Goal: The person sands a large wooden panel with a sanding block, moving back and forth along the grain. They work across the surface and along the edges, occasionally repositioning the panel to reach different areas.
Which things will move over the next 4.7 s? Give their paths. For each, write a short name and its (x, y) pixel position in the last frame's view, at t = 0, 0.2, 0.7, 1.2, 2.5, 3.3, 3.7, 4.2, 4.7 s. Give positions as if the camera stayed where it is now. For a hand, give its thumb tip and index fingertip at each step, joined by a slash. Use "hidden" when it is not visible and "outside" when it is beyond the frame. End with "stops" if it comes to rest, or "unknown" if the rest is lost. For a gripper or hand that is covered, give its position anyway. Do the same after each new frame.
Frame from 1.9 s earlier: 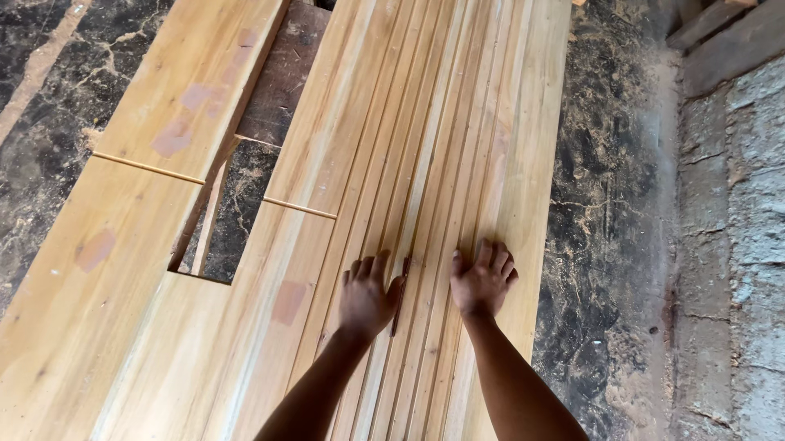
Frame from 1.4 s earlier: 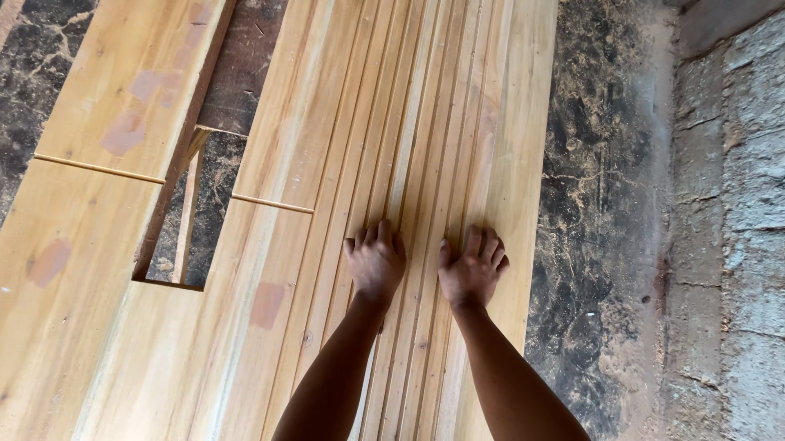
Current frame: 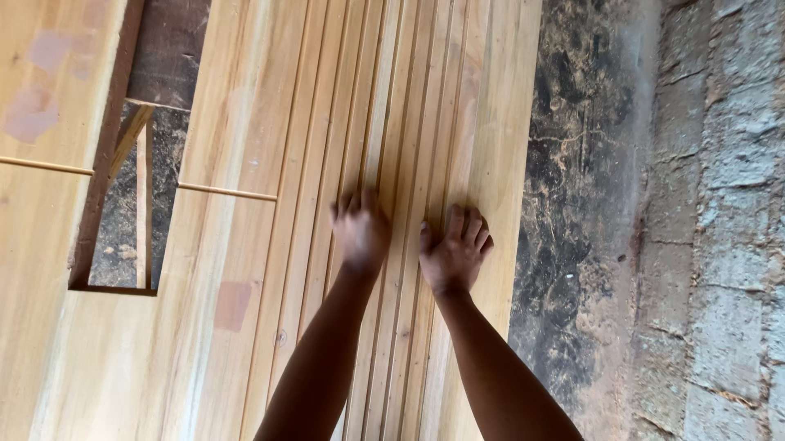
left hand: (372, 206)/(375, 205) (376, 199)/(376, 192) (377, 194)/(373, 180) (374, 189)/(375, 186) (364, 256)/(362, 249) (388, 112)/(382, 95) (370, 206)/(366, 193) (369, 190)/(366, 183) (365, 216)/(366, 213)

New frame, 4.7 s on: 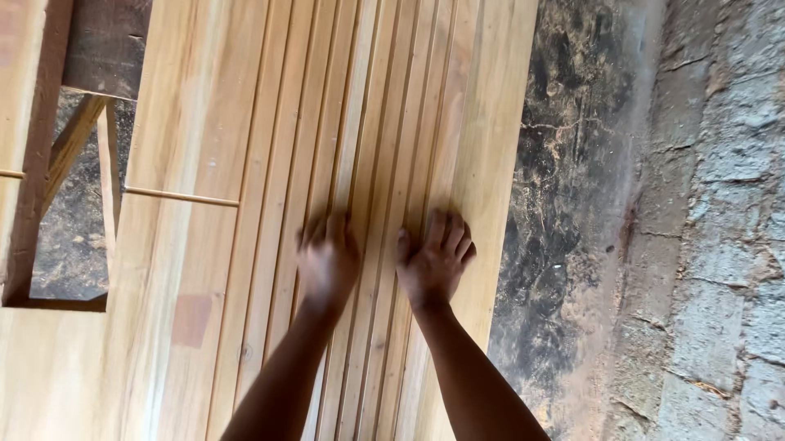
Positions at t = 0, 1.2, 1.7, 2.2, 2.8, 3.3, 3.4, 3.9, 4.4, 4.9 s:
thin folded brown sandpaper strip: hidden (344, 216) (344, 216) (351, 242) (354, 142) (335, 341) (344, 360) (358, 299) (360, 285) (363, 264)
left hand: (346, 218)/(348, 214) (317, 204)/(271, 172) (289, 223)/(234, 185) (295, 233)/(244, 195) stops
right hand: (404, 237)/(438, 215) (399, 234)/(433, 216) (366, 251)/(396, 223) (356, 240)/(363, 209) (371, 141)/(357, 125) (355, 315)/(350, 296) (349, 339)/(348, 319) (364, 289)/(363, 271) (366, 270)/(362, 261) (371, 264)/(363, 258)

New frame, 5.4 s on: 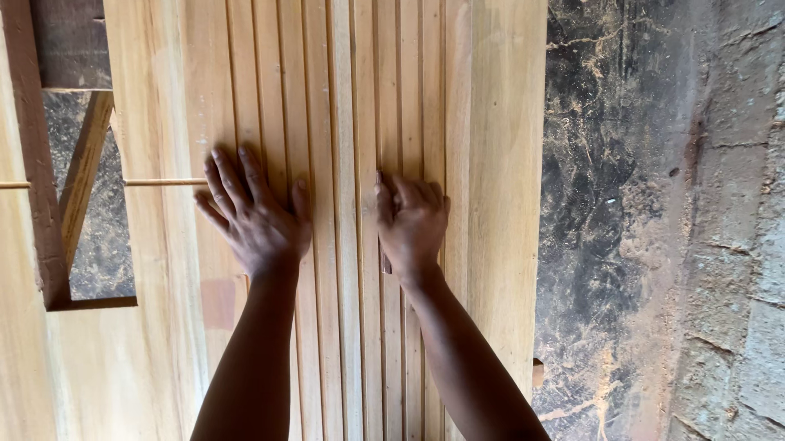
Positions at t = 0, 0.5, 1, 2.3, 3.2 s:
thin folded brown sandpaper strip: (384, 224) (382, 219) (382, 217) (406, 286) (407, 157)
right hand: (385, 180)/(387, 178) (393, 177)/(383, 178) (389, 177)/(380, 176) (413, 272)/(408, 269) (417, 145)/(408, 127)

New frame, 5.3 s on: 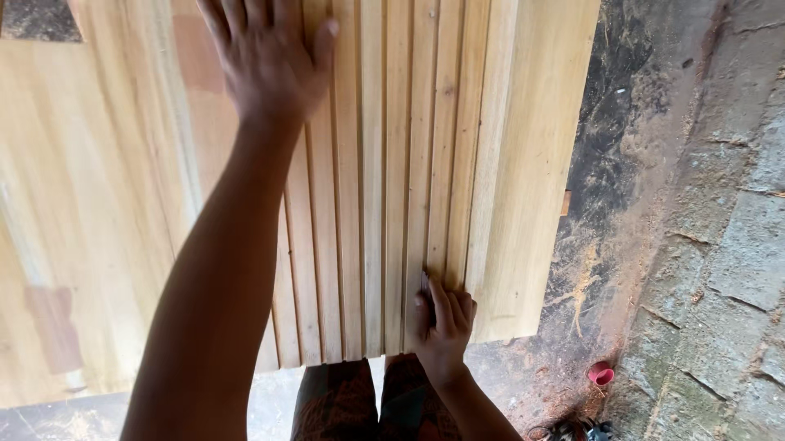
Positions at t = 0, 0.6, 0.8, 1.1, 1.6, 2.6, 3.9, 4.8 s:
thin folded brown sandpaper strip: (426, 298) (390, 318) (388, 302) (392, 294) (393, 339) (463, 331) (463, 202) (469, 144)
left hand: (332, 31)/outside (348, 214)/(309, 162) (349, 217)/(307, 164) (349, 219)/(309, 168) (348, 218)/(304, 169) (415, 255)/(379, 209) (417, 254)/(382, 211) (416, 246)/(383, 202)
right hand: (421, 294)/(428, 278) (398, 315)/(396, 297) (395, 289)/(394, 271) (399, 278)/(396, 251) (401, 332)/(397, 314) (464, 318)/(467, 300) (475, 204)/(469, 188) (484, 124)/(474, 110)

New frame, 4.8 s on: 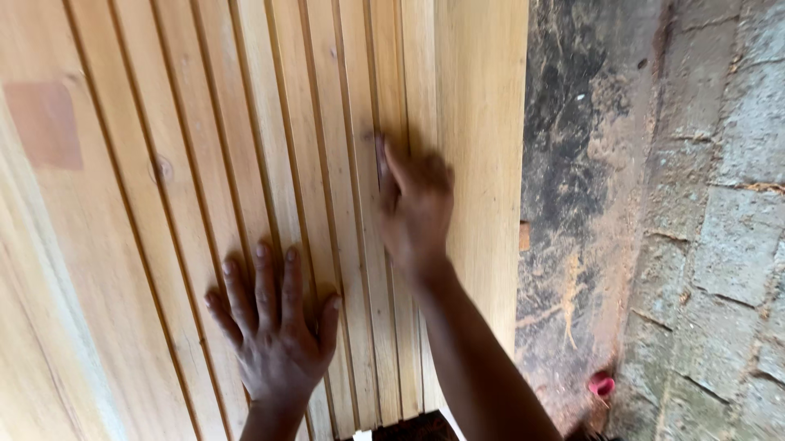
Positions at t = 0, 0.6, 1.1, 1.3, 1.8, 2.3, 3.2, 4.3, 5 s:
thin folded brown sandpaper strip: (383, 172) (380, 105) (390, 289) (386, 264) (375, 167) (390, 215) (340, 232) (259, 282) (202, 310)
left hand: (334, 293)/(289, 247) (334, 291)/(292, 244) (333, 299)/(289, 251) (334, 301)/(289, 253) (329, 297)/(285, 250) (306, 313)/(288, 267) (249, 335)/(214, 299) (285, 409)/(239, 423) (291, 399)/(266, 401)
right hand: (396, 147)/(382, 133) (392, 77)/(375, 55) (395, 278)/(393, 251) (389, 246)/(384, 225) (381, 182)/(369, 157) (394, 209)/(386, 186) (343, 230)/(340, 226) (281, 310)/(269, 319) (228, 315)/(236, 323)

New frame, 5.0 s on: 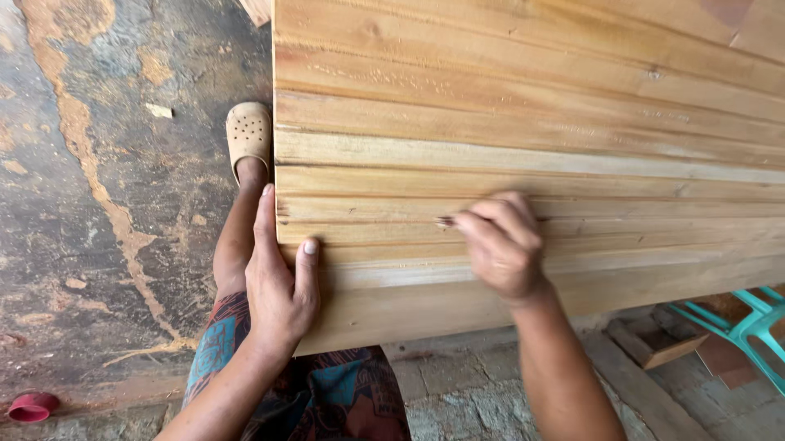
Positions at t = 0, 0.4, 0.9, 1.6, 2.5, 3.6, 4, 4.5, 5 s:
thin folded brown sandpaper strip: (493, 220) (471, 213) (403, 204) (375, 203) (435, 196) (383, 199) (445, 195) (508, 185) (489, 170)
left hand: (309, 238)/(264, 188) (313, 233)/(265, 186) (308, 226)/(257, 178) (305, 220)/(257, 172) (301, 215)/(254, 166) (301, 218)/(257, 172) (305, 221)/(260, 176) (305, 216)/(261, 173) (305, 220)/(257, 181)
right hand: (454, 213)/(447, 218) (431, 207)/(423, 214) (394, 203)/(380, 205) (321, 212)/(313, 198) (390, 191)/(379, 199) (343, 206)/(335, 209) (394, 194)/(388, 202) (447, 179)/(442, 187) (430, 173)/(428, 179)

